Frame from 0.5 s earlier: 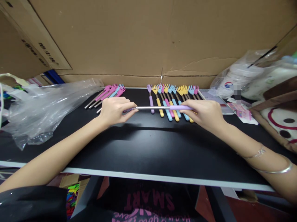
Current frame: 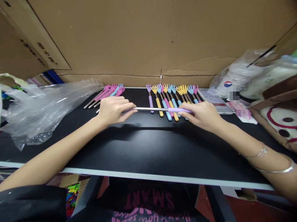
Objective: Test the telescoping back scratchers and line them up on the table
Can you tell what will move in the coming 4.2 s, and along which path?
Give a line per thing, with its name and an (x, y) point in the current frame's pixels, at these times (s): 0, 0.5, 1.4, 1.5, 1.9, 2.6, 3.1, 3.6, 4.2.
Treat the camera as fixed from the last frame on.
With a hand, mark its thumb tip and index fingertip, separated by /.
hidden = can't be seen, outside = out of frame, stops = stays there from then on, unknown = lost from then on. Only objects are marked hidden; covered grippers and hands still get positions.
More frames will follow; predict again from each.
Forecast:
left hand: (136, 110)/(132, 108) (136, 111)/(132, 109) (140, 109)/(138, 106) (141, 111)/(140, 108) (141, 114)/(143, 111) (142, 112)/(142, 110) (140, 109)/(143, 105) (140, 110)/(144, 105) (142, 111)/(143, 107)
right hand: (178, 113)/(181, 113) (175, 115)/(178, 117) (177, 111)/(182, 110) (177, 112)/(181, 110) (175, 114)/(181, 111) (176, 111)/(181, 108) (175, 112)/(176, 108) (174, 115)/(175, 113) (173, 115)/(173, 119)

